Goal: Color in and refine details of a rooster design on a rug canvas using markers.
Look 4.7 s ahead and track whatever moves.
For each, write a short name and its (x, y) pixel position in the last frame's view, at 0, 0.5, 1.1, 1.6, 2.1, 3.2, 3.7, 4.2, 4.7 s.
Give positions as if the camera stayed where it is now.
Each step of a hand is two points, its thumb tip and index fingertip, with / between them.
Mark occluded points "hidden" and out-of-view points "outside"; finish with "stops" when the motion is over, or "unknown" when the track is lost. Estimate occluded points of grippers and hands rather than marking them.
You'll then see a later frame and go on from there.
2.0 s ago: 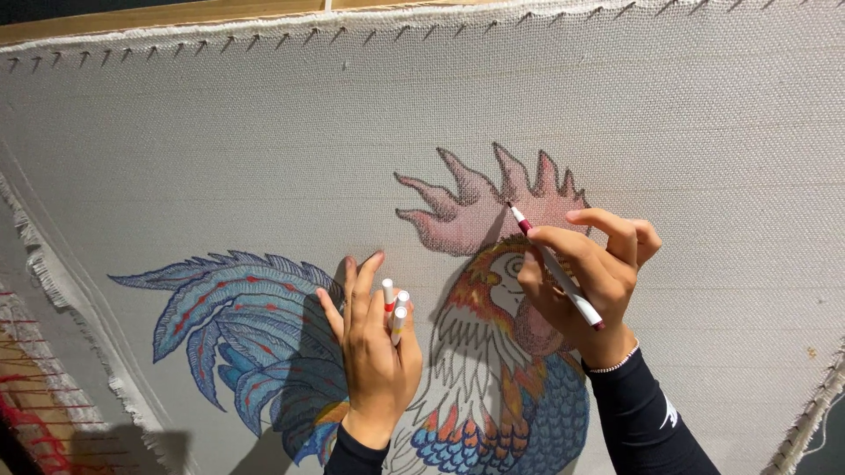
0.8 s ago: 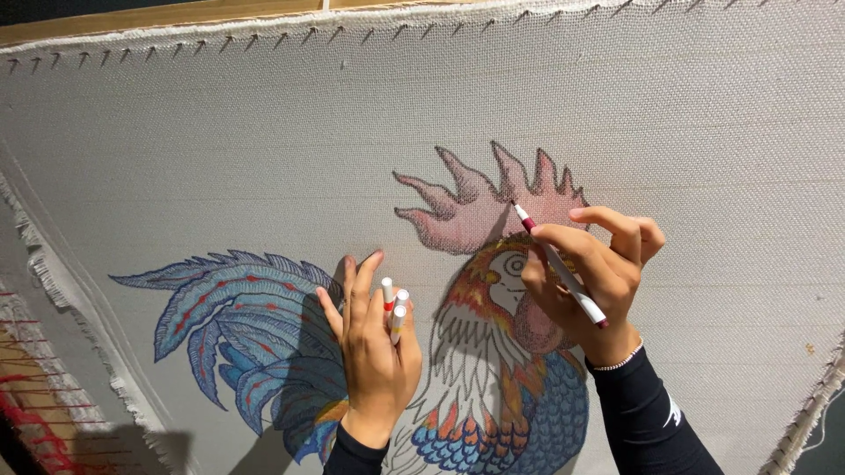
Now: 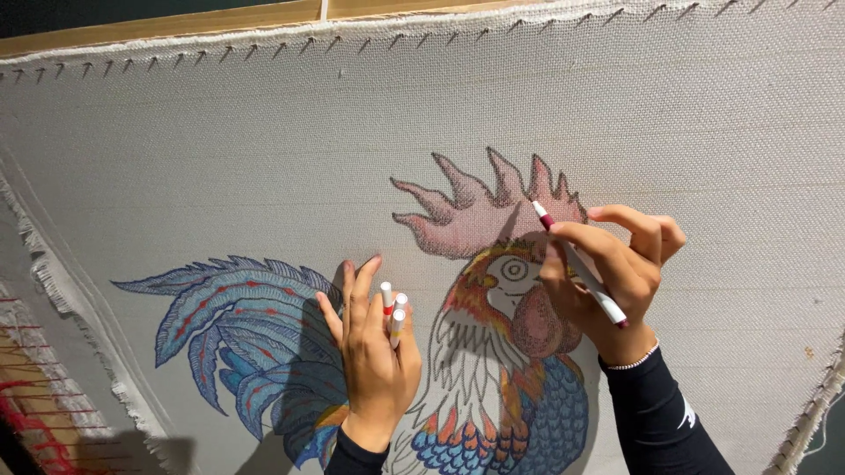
white marker with maroon band: (578, 264) (566, 258) (564, 246) (566, 250) (565, 255) (569, 263) (574, 265) (585, 260) (585, 259)
right hand: (551, 246)/(553, 239) (533, 246)/(543, 230) (529, 238)/(541, 220) (535, 237)/(542, 225) (533, 243)/(542, 231) (542, 249)/(546, 240) (549, 250)/(551, 240) (559, 243)/(564, 233) (558, 241)/(562, 235)

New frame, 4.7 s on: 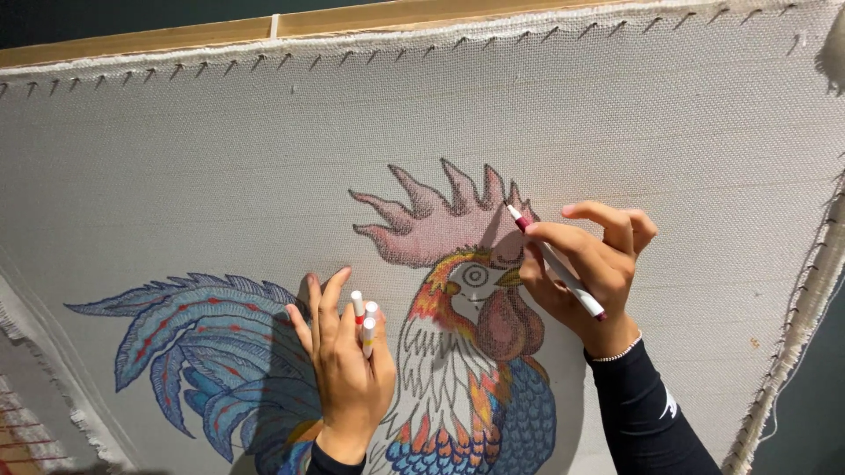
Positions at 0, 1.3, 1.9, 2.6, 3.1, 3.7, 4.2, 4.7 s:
white marker with maroon band: (556, 261) (559, 263) (557, 268) (555, 260) (553, 255) (556, 263) (564, 271) (573, 267)
right hand: (529, 244)/(532, 238) (530, 246)/(534, 239) (532, 252)/(533, 246) (527, 245)/(530, 236) (527, 241)/(531, 231) (528, 249)/(530, 241) (540, 253)/(539, 248) (545, 250)/(548, 243)

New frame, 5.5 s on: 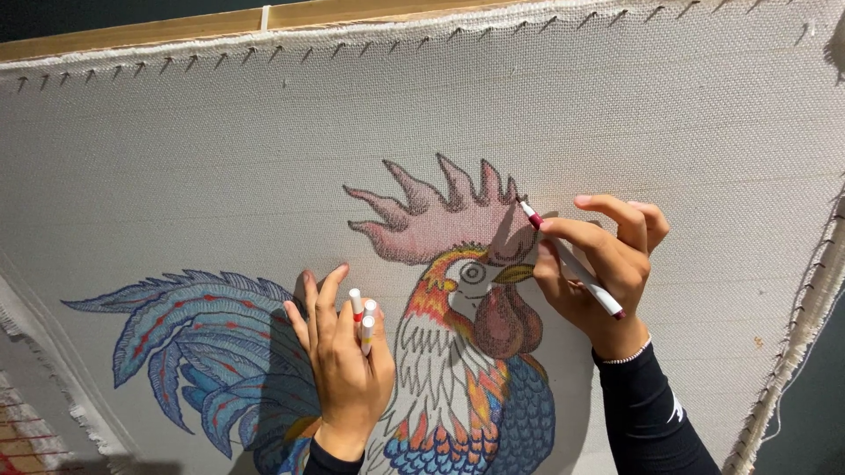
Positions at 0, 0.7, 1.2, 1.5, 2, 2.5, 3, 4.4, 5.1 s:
white marker with maroon band: (572, 259) (576, 263) (584, 269) (587, 271) (592, 282) (590, 293) (590, 307) (565, 326) (553, 315)
right hand: (541, 242)/(546, 233) (547, 250)/(549, 240) (559, 255)/(560, 246) (565, 255)/(563, 244) (569, 266)/(568, 256) (568, 279)/(567, 266) (564, 292)/(565, 279) (533, 316)/(536, 301) (523, 303)/(525, 290)

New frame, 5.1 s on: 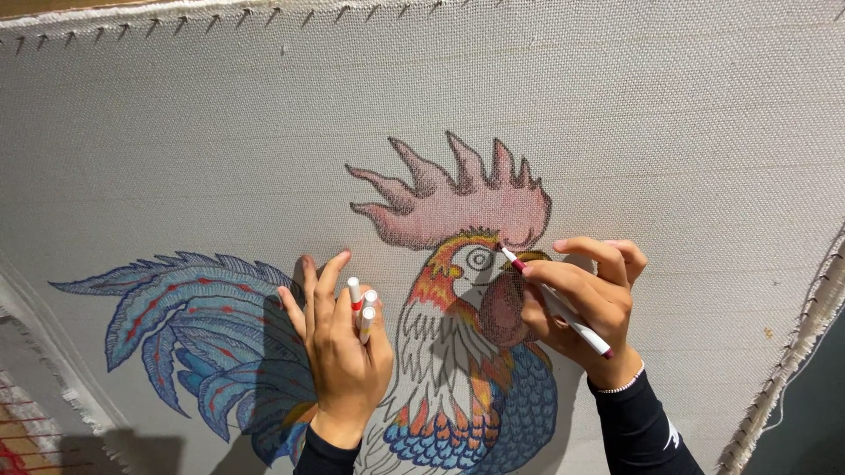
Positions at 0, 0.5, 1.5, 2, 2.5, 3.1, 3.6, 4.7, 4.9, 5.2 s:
white marker with maroon band: (556, 300) (560, 304) (562, 305) (566, 307) (573, 309) (588, 313) (648, 351) (505, 432) (470, 430) (436, 438)
bunch of white markers with red and yellow bands: (362, 309) (362, 309) (363, 309) (363, 309) (363, 309) (363, 310) (336, 360) outside outside outside
left hand: (374, 299)/(370, 301) (376, 301)/(371, 298) (376, 300)/(373, 298) (377, 300)/(372, 299) (377, 301)/(371, 297) (374, 300)/(371, 304) (361, 331)/(332, 298) outside outside outside
right hand: (525, 287)/(528, 273) (527, 290)/(532, 276) (533, 293)/(536, 279) (538, 292)/(541, 280) (542, 294)/(546, 282) (562, 297)/(564, 284) (626, 325)/(633, 310) (521, 430)/(505, 423) (490, 430)/(472, 421) (453, 441)/(440, 427)

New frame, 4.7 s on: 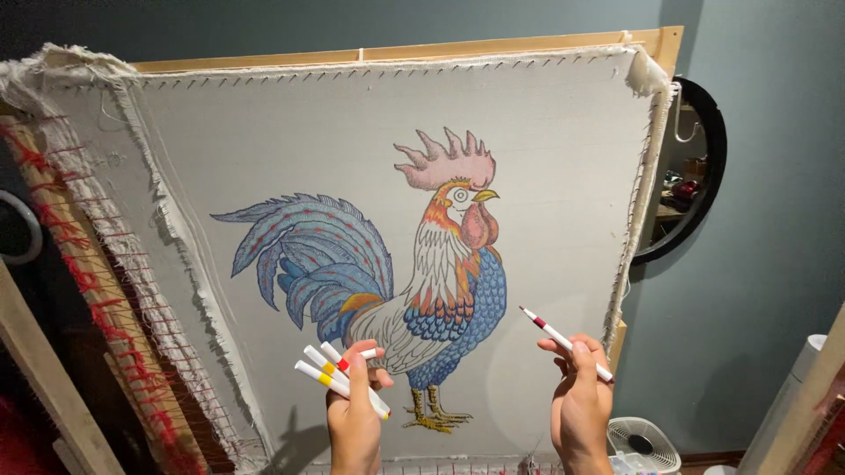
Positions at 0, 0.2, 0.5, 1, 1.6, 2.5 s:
white marker with maroon band: (566, 344) (535, 333) (504, 332) (452, 358) (430, 362) (505, 322)
bunch of white markers with red and yellow bands: (338, 377) (331, 382) (315, 380) (305, 388) (317, 379) (305, 376)
left hand: (354, 356)/(373, 344) (348, 360)/(368, 352) (337, 361)/(355, 354) (322, 364)/(344, 361) (343, 366)/(363, 357) (322, 358)/(344, 342)
right hand: (582, 344)/(568, 338) (553, 335)/(538, 329) (519, 336)/(509, 327) (466, 353)/(454, 349) (436, 360)/(429, 354) (521, 338)/(504, 324)

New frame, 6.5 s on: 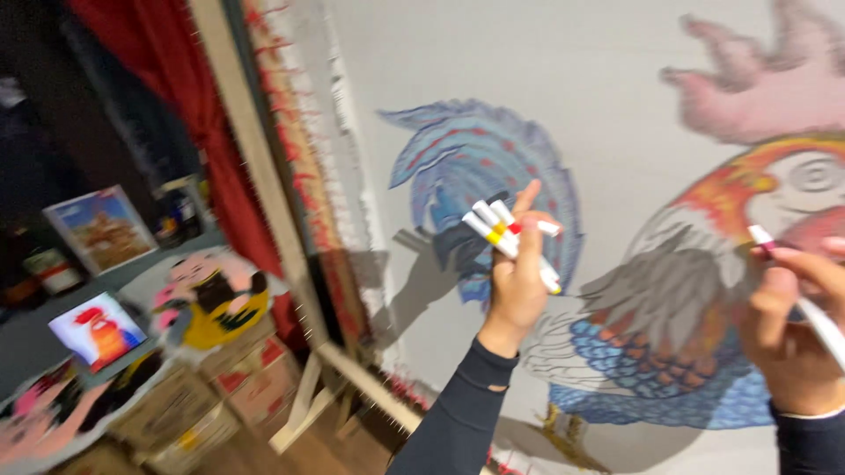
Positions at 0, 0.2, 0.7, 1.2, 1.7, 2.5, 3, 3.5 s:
white marker with maroon band: (805, 303) (809, 315) outside outside (803, 310) (785, 300) (789, 308) (791, 311)
bunch of white markers with red and yellow bands: (506, 237) (508, 236) (525, 230) (526, 236) (525, 237) (526, 241) (524, 241) (519, 242)
left hand: (529, 223)/(554, 227) (533, 217)/(553, 211) (548, 218)/(568, 229) (555, 229)/(571, 242) (557, 231)/(571, 243) (557, 234)/(570, 246) (555, 236)/(571, 250) (550, 237)/(567, 243)
right hand: (779, 281)/(776, 270) (787, 285)/(793, 273) outside (824, 268)/(843, 258) (774, 269)/(790, 259) (751, 264)/(767, 253) (754, 270)/(767, 260) (759, 270)/(772, 259)

